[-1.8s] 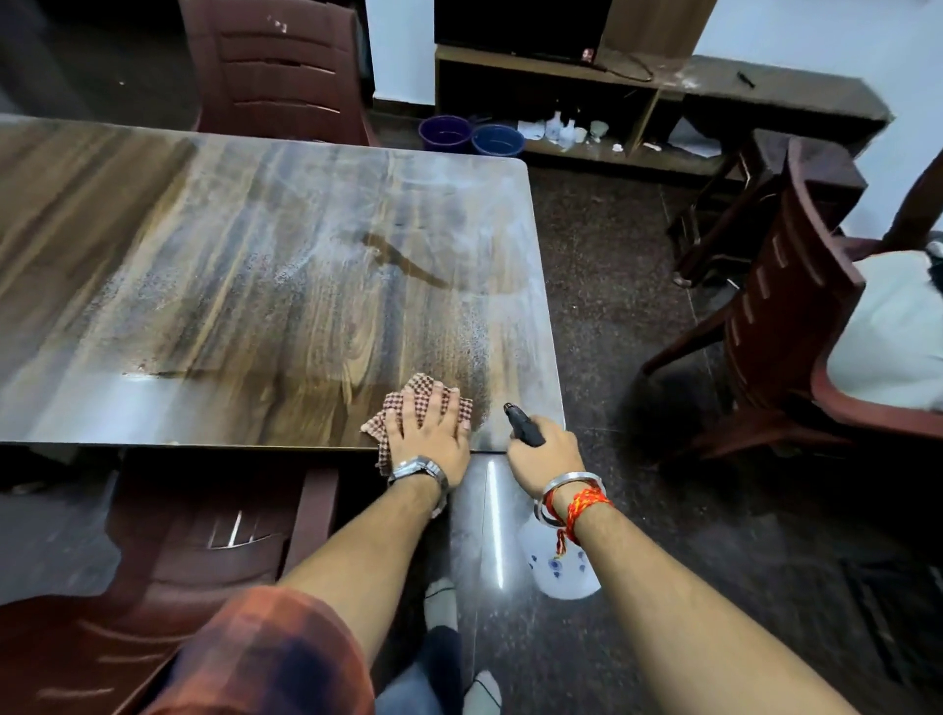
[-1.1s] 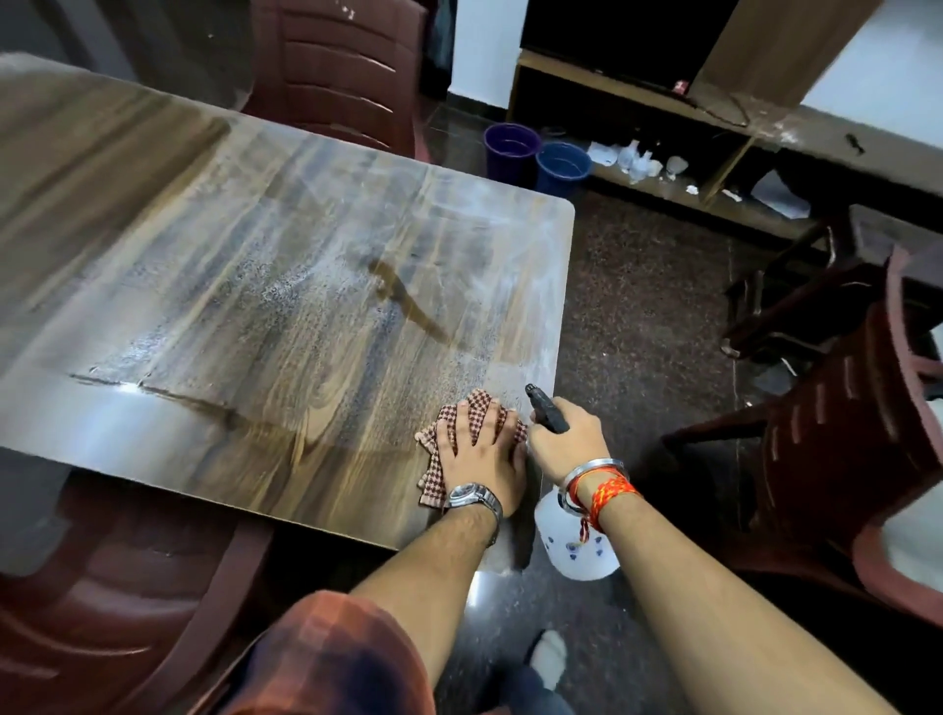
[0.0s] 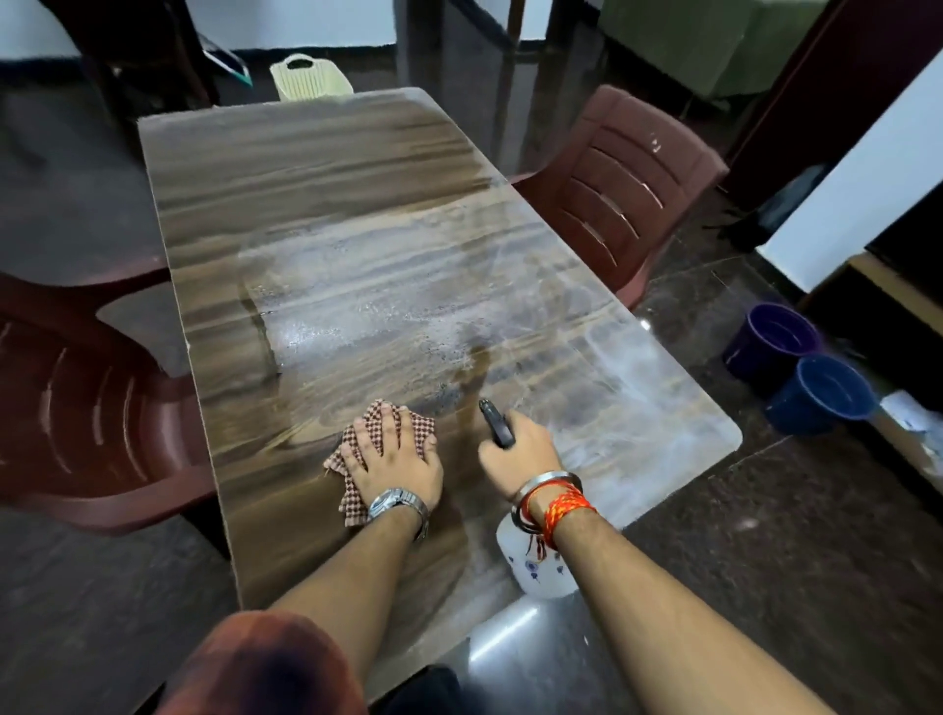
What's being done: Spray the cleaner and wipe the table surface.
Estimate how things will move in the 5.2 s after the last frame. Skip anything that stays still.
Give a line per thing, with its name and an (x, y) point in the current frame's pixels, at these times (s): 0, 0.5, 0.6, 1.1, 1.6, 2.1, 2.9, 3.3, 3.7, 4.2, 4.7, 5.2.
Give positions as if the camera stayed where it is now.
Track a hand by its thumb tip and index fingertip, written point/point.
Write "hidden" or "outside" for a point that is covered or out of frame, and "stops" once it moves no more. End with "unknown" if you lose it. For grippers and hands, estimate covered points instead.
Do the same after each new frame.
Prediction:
red and white checkered cloth: (380, 457) (389, 479) (356, 538) (316, 670) (550, 506) (639, 458) (631, 435) (690, 430) (714, 416) (675, 379) (602, 395) (464, 387)
white spray bottle with black nozzle: (528, 519) (522, 469) (528, 488) (618, 530) (678, 482) (733, 402) (693, 316) (704, 312) (737, 279) (703, 258) (651, 278) (558, 267)
left hand: (427, 436)/(402, 408) (432, 458)/(400, 439) (398, 499)/(356, 486) (353, 601)/(297, 610) (589, 476)/(548, 457) (667, 424)/(622, 418) (631, 395)/(595, 406) (673, 393)/(649, 415) (695, 388)/(679, 412) (659, 344)/(634, 372) (586, 361)/(560, 378) (459, 350)/(427, 366)
right hand: (493, 443)/(500, 447) (455, 427)/(461, 427) (455, 457)/(460, 455) (544, 507)/(539, 504) (613, 440)/(620, 445) (675, 389)/(681, 391) (643, 316)/(657, 307) (687, 333)/(681, 335) (717, 303)/(728, 291) (680, 273)/(686, 266) (625, 295)/(629, 287) (507, 272)/(518, 265)

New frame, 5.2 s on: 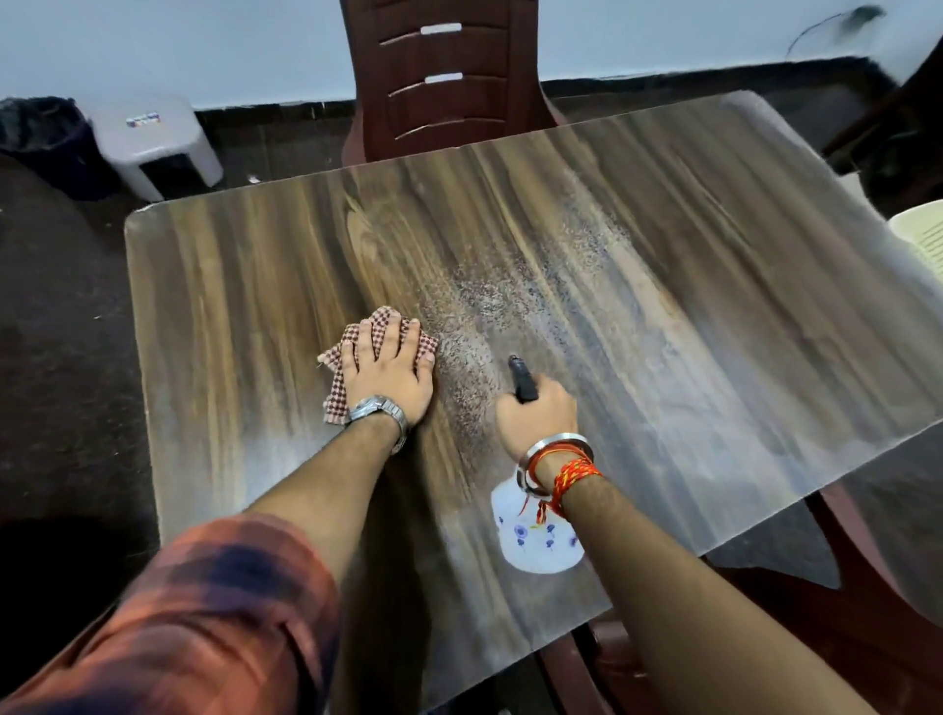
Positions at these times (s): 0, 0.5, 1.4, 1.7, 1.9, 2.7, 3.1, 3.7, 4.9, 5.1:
red and white checkered cloth: (379, 358) (509, 287) (526, 551) (348, 679) (213, 714) (536, 580) (562, 552) (796, 442) (680, 474) (619, 477)
white spray bottle with black nozzle: (533, 489) (632, 462) (691, 648) (637, 712) outside outside (932, 652) outside (898, 394) (842, 356)
left hand: (425, 354)/(412, 322) (554, 295)/(545, 268) (582, 562)/(563, 510) (396, 651)/(361, 599) outside/(179, 691) (587, 548)/(552, 512) (608, 509)/(568, 480) (867, 435)/(815, 402) (685, 424)/(640, 449) (621, 423)/(577, 452)
right hand: (512, 397)/(520, 410) (631, 379)/(632, 384) (642, 541)/(660, 559) (574, 605)/(580, 615) (539, 681)/(548, 688) (865, 633)/(883, 652) (868, 558)/(877, 566) outside (830, 373)/(847, 370) (779, 337)/(777, 337)

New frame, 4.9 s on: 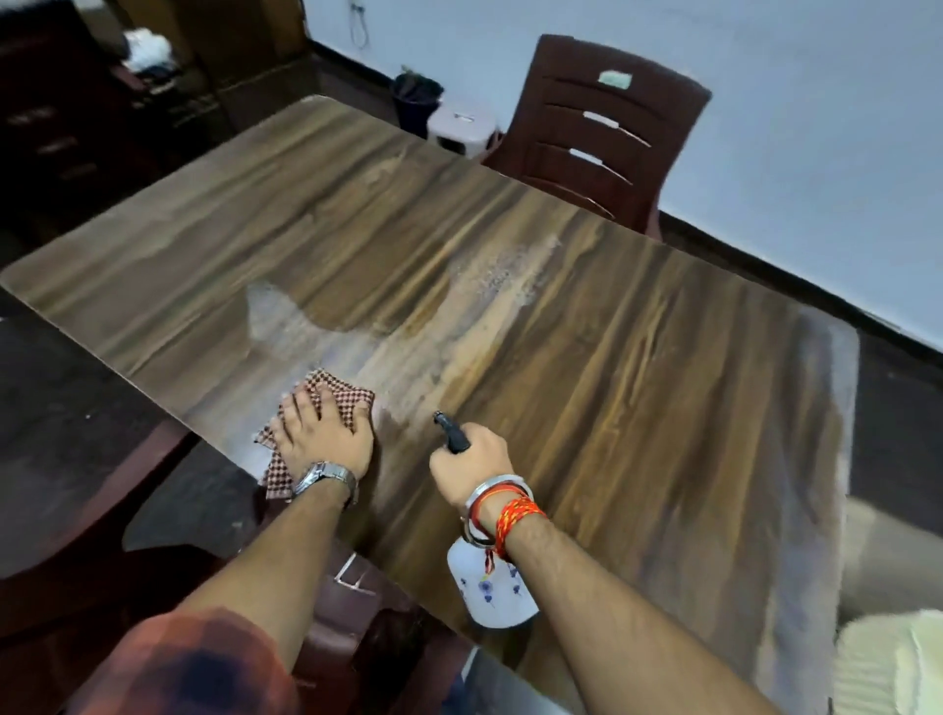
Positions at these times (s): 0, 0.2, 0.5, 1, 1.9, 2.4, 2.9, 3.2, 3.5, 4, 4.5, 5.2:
red and white checkered cloth: (315, 427) (287, 381) (286, 347) (457, 270) (261, 314) (398, 396) (447, 337) (510, 271) (539, 251) (614, 387) (648, 664) (753, 697)
white spray bottle with black nozzle: (485, 545) (508, 489) (543, 435) (564, 351) (468, 358) (483, 415) (537, 400) (577, 380) (608, 403) (678, 507) outside outside
left hand: (359, 406)/(319, 387) (330, 358)/(291, 346) (323, 321)/(288, 313) (492, 265)/(471, 246) (299, 295)/(267, 286) (446, 389)/(421, 359) (484, 332)/(464, 306) (541, 275)/(528, 267) (573, 255)/(561, 246) (654, 412)/(648, 385) (717, 696)/(694, 627) (801, 698)/(759, 620)
right hand: (448, 453)/(454, 458) (468, 406)/(473, 410) (510, 355)/(512, 361) (545, 279)/(547, 289) (435, 295)/(441, 298) (438, 348)/(440, 354) (525, 321)/(539, 327) (572, 315)/(590, 318) (617, 337)/(628, 342) (676, 424)/(683, 427) (765, 692)/(786, 688) outside

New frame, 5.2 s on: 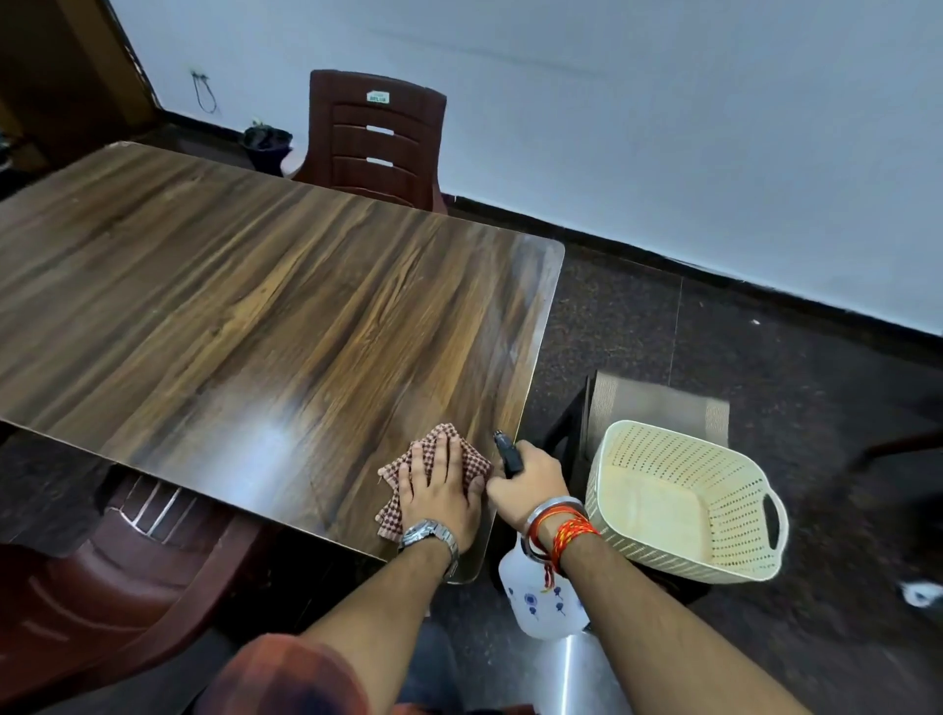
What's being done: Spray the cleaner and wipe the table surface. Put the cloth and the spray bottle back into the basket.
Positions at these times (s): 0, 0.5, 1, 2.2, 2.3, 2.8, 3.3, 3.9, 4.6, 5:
red and white checkered cloth: (432, 478) (476, 384) (512, 304) (617, 405) (633, 435) (644, 499) (630, 508) stops
white spray bottle with black nozzle: (536, 554) (547, 461) (562, 357) (685, 412) (715, 434) (710, 508) stops
left hand: (474, 474)/(450, 434) (512, 374)/(500, 350) (544, 298)/(537, 275) (643, 369)/(637, 368) (671, 402)/(666, 396) (664, 475)/(655, 474) (635, 501)/(627, 508) (667, 403)/(658, 396) (635, 401)/(610, 378) (635, 402)/(607, 384)
right hand: (496, 473)/(503, 475) (518, 393)/(525, 387) (546, 303)/(555, 297) (704, 374)/(725, 369) (735, 400)/(757, 392) (730, 494)/(773, 458) (718, 500)/(757, 452) (718, 414)/(728, 411) (704, 406)/(721, 395) (702, 413)/(715, 395)

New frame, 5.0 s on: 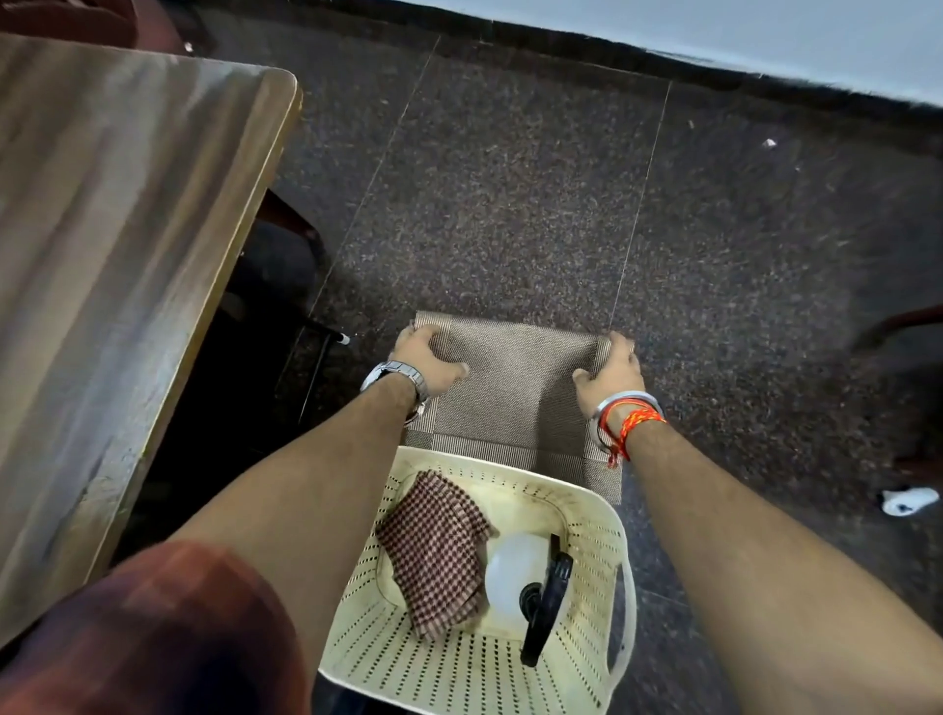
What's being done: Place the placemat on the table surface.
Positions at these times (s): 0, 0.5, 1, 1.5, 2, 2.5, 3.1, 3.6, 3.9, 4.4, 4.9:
brown woven placemat: (516, 395) (516, 389) (212, 292) outside outside outside outside outside outside outside outside
left hand: (467, 367)/(436, 332) (450, 350)/(444, 343) (109, 323)/(69, 237) outside outside outside outside outside outside outside outside
right hand: (578, 373)/(610, 335) (587, 361)/(608, 328) (275, 248)/(272, 166) outside outside outside outside outside outside outside outside

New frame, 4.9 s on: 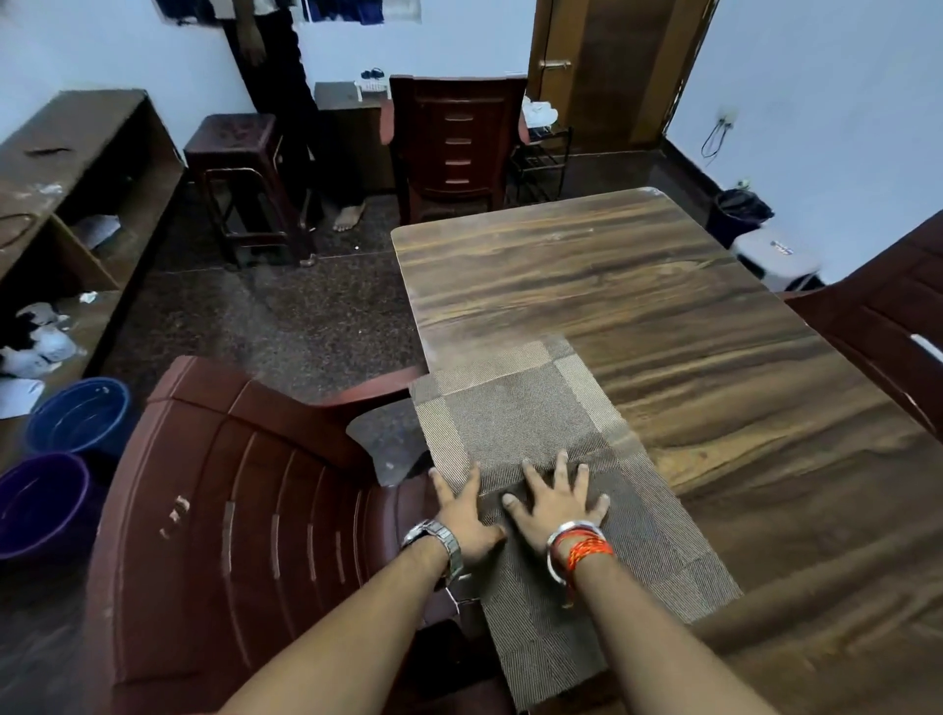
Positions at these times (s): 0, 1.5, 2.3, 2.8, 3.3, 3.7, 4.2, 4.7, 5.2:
brown woven placemat: (557, 501) (561, 466) (548, 439) (549, 389) stops
left hand: (503, 525)/(472, 459) (528, 547)/(488, 451) (564, 536)/(550, 454) outside unknown
right hand: (506, 496)/(525, 459) (517, 473)/(541, 439) (592, 495)/(635, 459) outside unknown

